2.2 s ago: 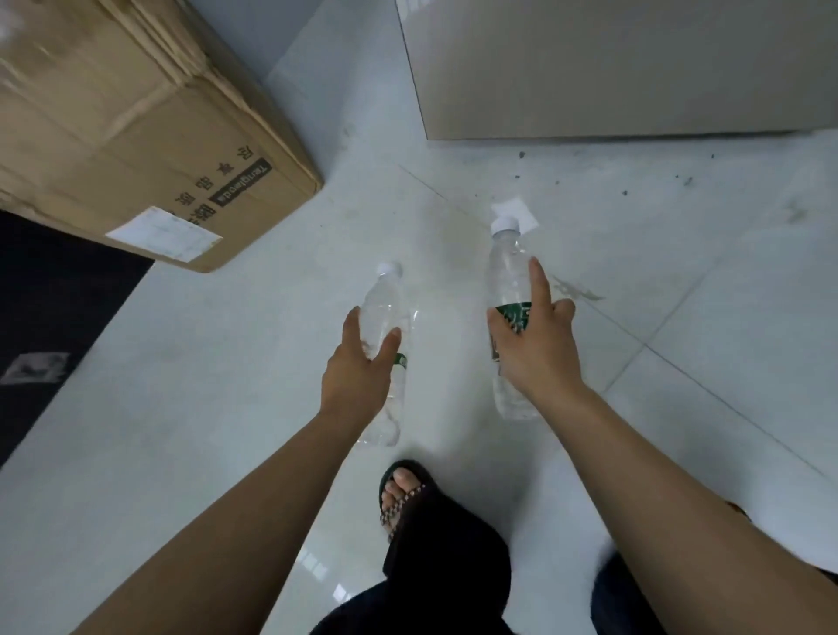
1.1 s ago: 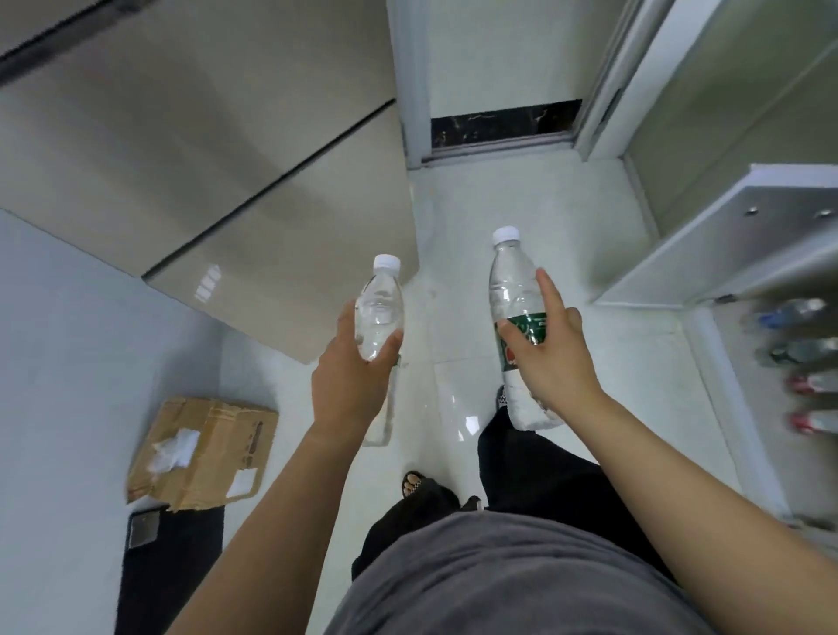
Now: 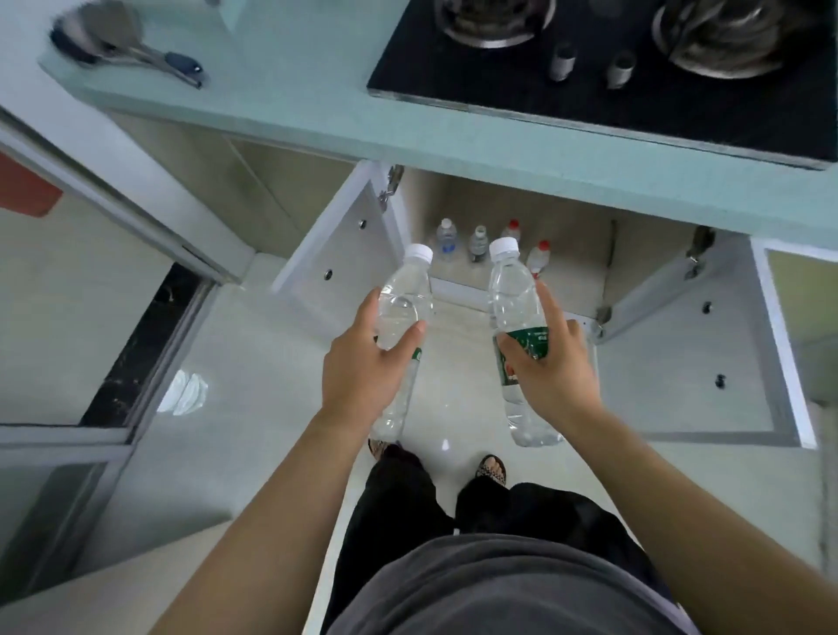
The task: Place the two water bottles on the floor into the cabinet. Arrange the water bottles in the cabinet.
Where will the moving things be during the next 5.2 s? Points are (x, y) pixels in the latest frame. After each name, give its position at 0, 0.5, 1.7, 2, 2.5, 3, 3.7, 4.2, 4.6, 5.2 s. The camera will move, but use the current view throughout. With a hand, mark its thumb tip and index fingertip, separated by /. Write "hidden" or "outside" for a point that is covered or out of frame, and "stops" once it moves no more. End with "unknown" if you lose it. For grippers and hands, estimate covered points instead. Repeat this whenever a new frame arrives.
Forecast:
clear water bottle with white and green cap: (402, 338) (446, 212) (510, 275) (502, 277) (506, 264) (508, 263) (503, 269) stops
green-label water bottle: (522, 343) (528, 233) (539, 290) (535, 294) (535, 292) (537, 292) (542, 287) (542, 280) stops
left hand: (420, 320)/(382, 283) (465, 198)/(448, 169) (519, 276)/(520, 258) (507, 281)/(509, 261) (510, 273)/(508, 250) (515, 272)/(508, 249) (489, 294)/(491, 273) (483, 294)/(486, 278) (483, 293)/(485, 278) (471, 243)/(472, 233)
right hand: (505, 330)/(537, 274) (521, 243)/(570, 210) (537, 287)/(559, 274) (534, 292)/(556, 281) (534, 291)/(554, 282) (534, 291)/(556, 283) (535, 290)/(564, 276) (531, 285)/(559, 271) (528, 293)/(551, 285) (495, 250)/(506, 232)

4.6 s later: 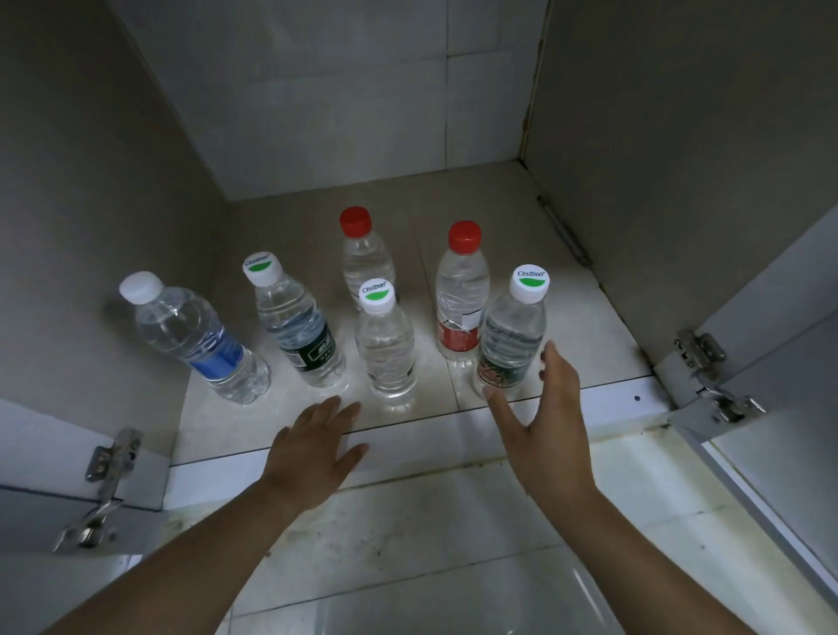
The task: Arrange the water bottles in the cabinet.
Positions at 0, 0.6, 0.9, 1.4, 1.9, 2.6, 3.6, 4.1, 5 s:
clear water bottle with white and green cap: (386, 343) (386, 343) (386, 343) (386, 343) (386, 343) (386, 343) (347, 355) (300, 349) (300, 349)
blue-label water bottle: (196, 339) (196, 339) (185, 347) (178, 341) (136, 344) (125, 318) (21, 318) stops
green-label water bottle: (296, 322) (296, 322) (296, 322) (285, 325) (275, 326) (254, 304) (233, 303) (233, 303) (227, 277)
red-capped water bottle: (365, 258) (365, 258) (365, 258) (365, 258) (365, 258) (365, 258) (365, 258) (365, 258) (317, 279)
left hand: (365, 443)/(357, 398) (221, 309)/(217, 278) (172, 316)/(161, 284) (160, 298)/(150, 263) (162, 293)/(153, 265) (157, 282)/(152, 250) (192, 306)/(180, 265) (158, 291)/(149, 256) (261, 260)/(260, 226)
right hand: (487, 391)/(537, 335) (314, 293)/(328, 226) (260, 286)/(260, 221) (257, 286)/(247, 252) (268, 288)/(251, 253) (250, 270)/(237, 230) (306, 318)/(295, 293) (268, 265)/(283, 232) (338, 249)/(325, 216)

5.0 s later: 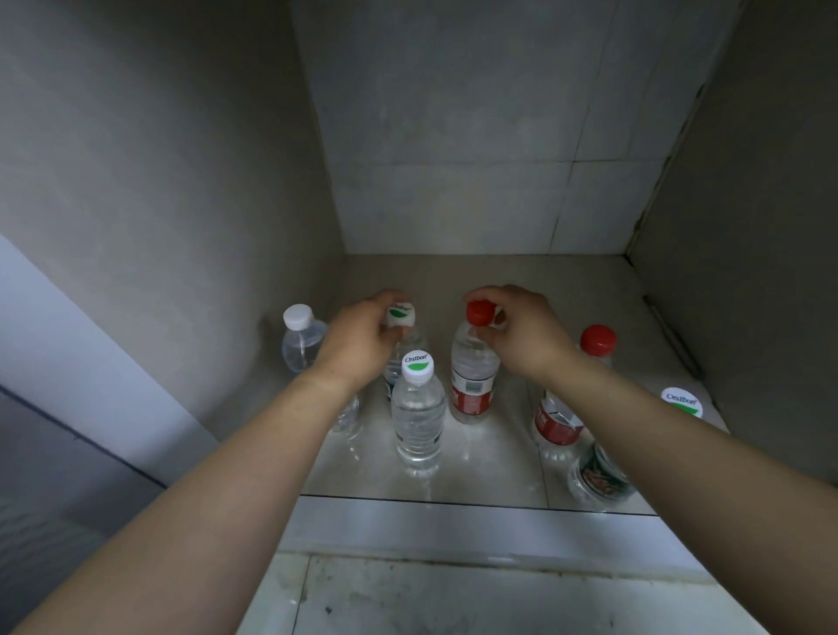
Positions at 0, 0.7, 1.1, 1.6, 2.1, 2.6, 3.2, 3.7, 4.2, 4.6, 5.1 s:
clear water bottle with white and green cap: (418, 414) (418, 414) (420, 420) (385, 430) (382, 427) (385, 424) (398, 428) (405, 436) (402, 436) (451, 427) (451, 427)
green-label water bottle: (618, 465) (618, 465) (618, 465) (618, 465) (618, 465) (618, 465) (618, 465) (645, 481) (573, 473) (571, 469) (579, 466)
red-capped water bottle: (474, 364) (476, 340) stops
red-capped water bottle: (570, 397) (570, 397) (564, 404) (497, 430) (489, 425) (482, 411) stops
left hand: (402, 327)/(406, 296) (423, 338)/(418, 318) (435, 383)/(431, 356) (387, 383)/(390, 350) (394, 379)/(390, 354) (389, 366)/(382, 353) (405, 376)/(398, 355) (418, 390)/(423, 354) (406, 386)/(413, 347) (498, 376)/(506, 333) (603, 411)/(601, 408)
right hand: (471, 328)/(464, 297) (553, 352)/(552, 315) (566, 362)/(558, 344) (496, 384)/(483, 354) (479, 395)/(477, 348) (481, 368)/(475, 339) (476, 377)/(472, 335) (644, 433)/(628, 395) (569, 420)/(564, 379) (602, 479)/(587, 403) (604, 515)/(600, 459)

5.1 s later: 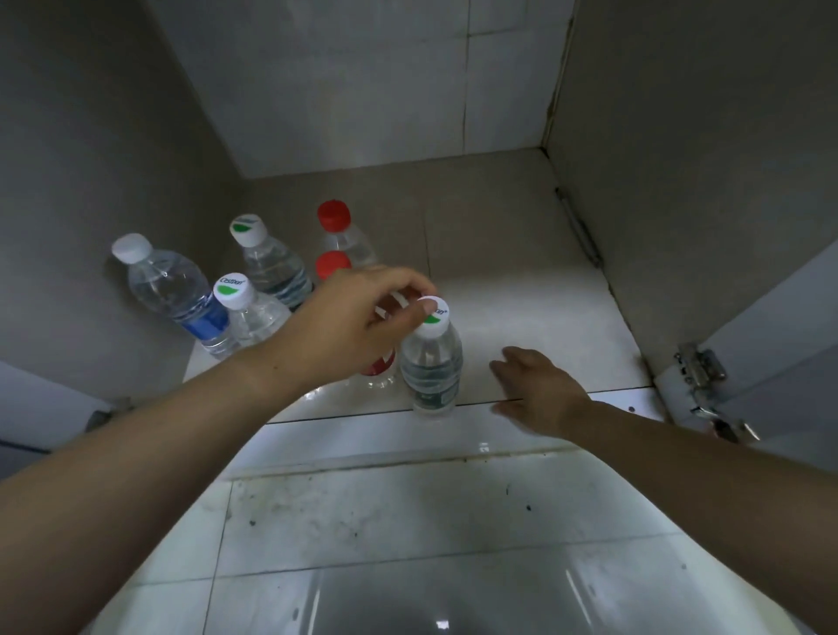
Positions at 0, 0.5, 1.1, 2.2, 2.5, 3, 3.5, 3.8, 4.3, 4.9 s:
clear water bottle with white and green cap: (257, 318) (257, 318) (257, 318) (257, 318) (257, 318) (257, 318) (228, 353) (248, 360) (265, 354) (272, 346)
green-label water bottle: (431, 360) (429, 356) (218, 399) (163, 361) (153, 370) (166, 379) stops
red-capped water bottle: (356, 314) (356, 314) (356, 314) (349, 332) (349, 330) (346, 331) (343, 333) (348, 336) (353, 334) (351, 328)
left hand: (434, 301)/(440, 299) (442, 322)/(442, 280) (188, 342)/(214, 295) (154, 311)/(147, 279) (135, 319)/(135, 286) (162, 289)/(153, 259) (246, 309)/(244, 277) (247, 311)/(246, 277) (250, 311)/(253, 278) (172, 332)/(190, 269)
right hand: (490, 403)/(492, 354) (497, 411)/(494, 363) (348, 309)/(351, 239) (314, 308)/(312, 272) (322, 295)/(311, 254) (307, 301)/(302, 252) (320, 302)/(311, 269) (323, 301)/(318, 269) (335, 296)/(323, 270) (282, 317)/(314, 259)

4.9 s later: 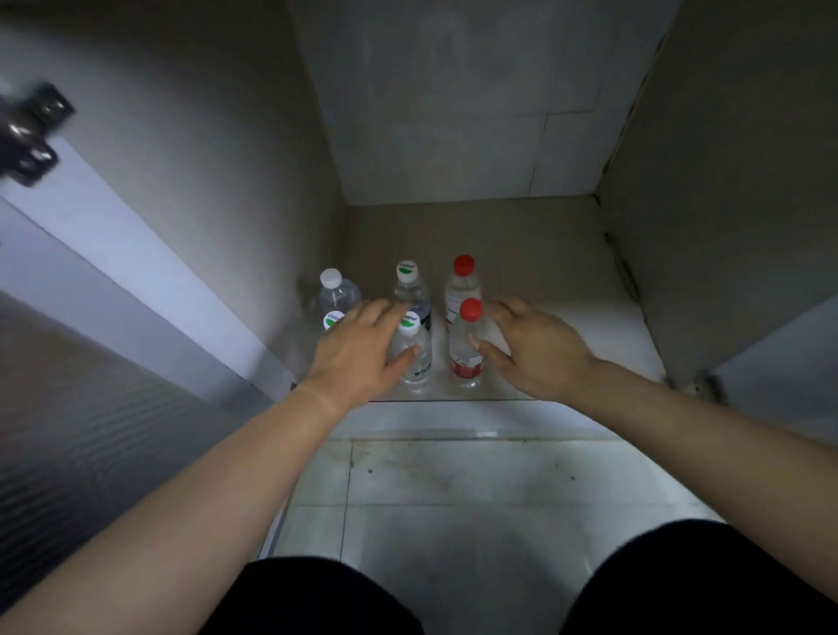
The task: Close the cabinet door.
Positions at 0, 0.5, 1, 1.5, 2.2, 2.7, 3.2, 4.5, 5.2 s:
cabinet door: (105, 399) (105, 399) (105, 399) (105, 399) (74, 513) (123, 558) (275, 516) (357, 364) (240, 294)

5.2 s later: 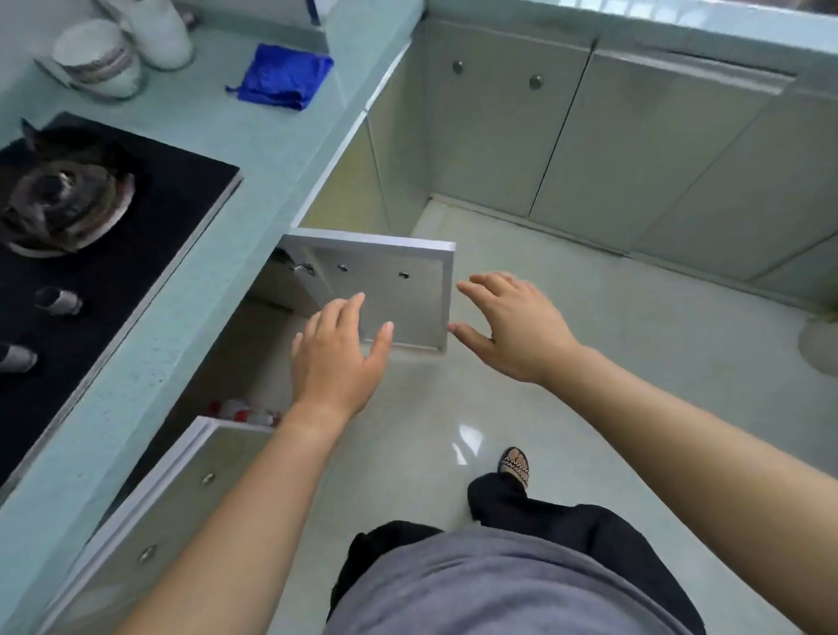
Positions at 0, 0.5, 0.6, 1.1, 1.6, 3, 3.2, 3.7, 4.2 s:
cabinet door: (382, 288) (382, 288) (382, 288) (382, 288) (382, 281) (298, 315) (291, 312) (271, 306) (280, 311)
left hand: (387, 326)/(359, 298) (395, 186)/(365, 181) (377, 171)/(346, 169) (329, 175)/(307, 197) (356, 226)/(333, 240) (274, 308)/(265, 312) (270, 308)/(263, 314) (247, 307)/(239, 313) (273, 339)/(236, 347)
right hand: (451, 323)/(463, 284) (441, 169)/(434, 145) (422, 145)/(413, 124) (337, 144)/(309, 140) (307, 179)/(280, 184) (276, 228)/(262, 226) (267, 230)/(255, 230) (266, 241)/(249, 231) (299, 262)/(281, 235)

